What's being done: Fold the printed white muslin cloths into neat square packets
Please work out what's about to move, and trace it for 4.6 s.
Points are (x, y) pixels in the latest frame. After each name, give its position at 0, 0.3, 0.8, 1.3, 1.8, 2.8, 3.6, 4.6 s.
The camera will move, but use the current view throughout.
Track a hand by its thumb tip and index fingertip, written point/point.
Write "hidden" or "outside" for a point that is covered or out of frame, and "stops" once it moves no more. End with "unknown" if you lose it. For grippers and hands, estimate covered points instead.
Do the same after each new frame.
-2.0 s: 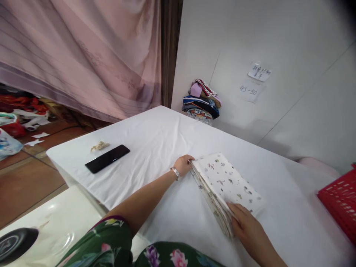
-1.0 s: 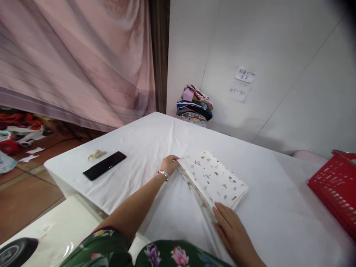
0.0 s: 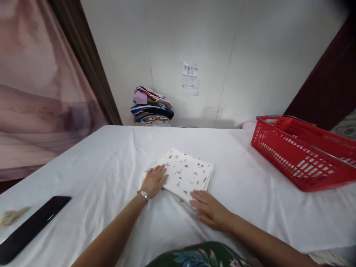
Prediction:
printed white muslin cloth: (181, 175) (180, 177) (185, 181) (182, 163) (183, 165) (184, 164) (186, 166) (182, 165)
left hand: (165, 176)/(166, 169) (150, 171)/(145, 166) (156, 156)/(156, 154) (194, 177)/(193, 162) (201, 183)/(203, 174) (204, 178)/(204, 173) (192, 185)/(194, 176) (167, 187)/(168, 184)
right hand: (200, 213)/(192, 199) (212, 167)/(211, 162) (207, 175)/(207, 176) (205, 167)/(202, 174) (210, 172)/(205, 174) (207, 179)/(205, 172) (208, 180)/(208, 170) (198, 179)/(195, 182)

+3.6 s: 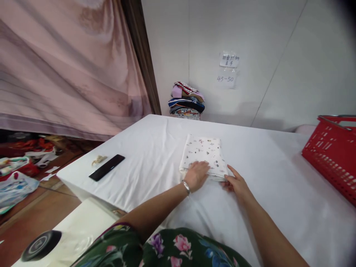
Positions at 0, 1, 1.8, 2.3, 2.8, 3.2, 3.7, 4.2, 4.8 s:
printed white muslin cloth: (204, 156) (201, 155) (201, 154) (200, 155) (201, 156) (201, 155) (200, 158) (214, 164) (213, 161)
left hand: (206, 174)/(210, 167) (184, 169)/(185, 167) (180, 168)/(183, 168) (182, 170)/(183, 168) (178, 170)/(182, 168) (178, 171)/(182, 170) (183, 165)/(180, 166) (207, 192)/(205, 189) (185, 149)/(185, 141)
right hand: (224, 175)/(227, 166) (213, 171)/(210, 173) (216, 174)/(213, 176) (215, 178)/(212, 173) (217, 179)/(213, 177) (218, 180)/(213, 177) (223, 168)/(224, 164) (238, 164)/(240, 158) (201, 185)/(200, 167)

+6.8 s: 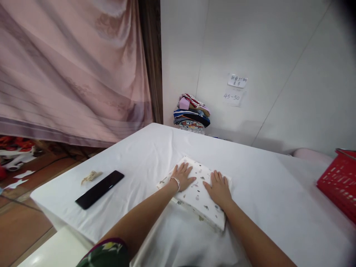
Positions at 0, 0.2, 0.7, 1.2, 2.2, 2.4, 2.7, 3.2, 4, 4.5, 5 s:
printed white muslin cloth: (197, 191) (198, 193) (197, 194) (198, 193) (198, 191) (203, 197) (204, 202) (202, 197) (204, 119) (201, 182) (206, 197)
left hand: (196, 178)/(192, 167) (199, 174)/(194, 164) (202, 173)/(198, 163) (199, 174)/(195, 165) (181, 175)/(175, 171) (184, 175)/(178, 171) (187, 169)/(181, 172) (190, 164)/(185, 166) (184, 118)/(182, 114) (190, 213)/(197, 209) (210, 226)/(205, 212)
right hand: (205, 183)/(212, 174) (205, 183)/(212, 174) (203, 177)/(210, 168) (203, 186)/(208, 175) (224, 184)/(222, 180) (230, 192)/(227, 189) (219, 179)/(218, 177) (201, 159)/(200, 156) (219, 119)/(222, 113) (229, 202)/(224, 197) (240, 207)/(231, 202)

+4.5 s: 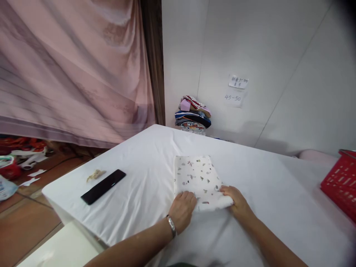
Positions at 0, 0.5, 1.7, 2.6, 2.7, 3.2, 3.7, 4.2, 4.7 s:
printed white muslin cloth: (199, 182) (203, 196) (205, 200) (205, 201) (205, 201) (202, 200) stops
left hand: (187, 212)/(194, 208) (205, 224)/(201, 211) (186, 163)/(187, 165) (185, 162)/(184, 164) (185, 162)/(184, 163) (186, 161)/(188, 160) (194, 173)/(189, 165) stops
right hand: (227, 202)/(222, 197) (237, 206)/(228, 202) (206, 161)/(205, 162) (204, 160)/(203, 161) (204, 160)/(203, 160) (190, 172)/(190, 163) (199, 167)/(200, 161) (197, 168)/(199, 161) (206, 176)/(209, 167)

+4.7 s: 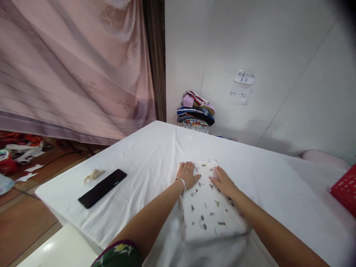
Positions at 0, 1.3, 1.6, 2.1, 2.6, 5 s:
printed white muslin cloth: (209, 201) (231, 200) (231, 199) (226, 200) (227, 197) (228, 200)
left hand: (200, 175)/(195, 165) (201, 185)/(200, 183) (202, 180)/(200, 180) (202, 180)/(201, 182) (206, 163)/(205, 162) (207, 159)/(206, 159)
right hand: (212, 177)/(215, 167) (243, 191)/(242, 181) (225, 179)/(220, 175) (207, 159)/(210, 162) (210, 161)/(210, 163) (205, 167)/(206, 158)

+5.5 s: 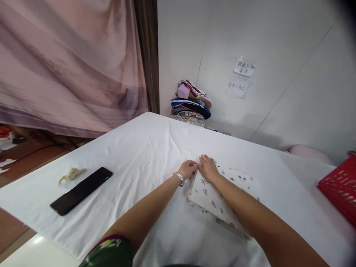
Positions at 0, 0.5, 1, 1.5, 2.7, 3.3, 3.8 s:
left hand: (196, 166)/(197, 165) (199, 179)/(195, 180) (196, 177)/(194, 181) (195, 177)/(194, 181) (194, 178)/(193, 183) (194, 177)/(193, 183) (194, 178)/(193, 178)
right hand: (198, 163)/(198, 159) (202, 179)/(199, 171) (210, 164)/(203, 161) (204, 160)/(201, 162) (202, 156)/(201, 156) (206, 156)/(204, 155) (205, 188)/(204, 176)

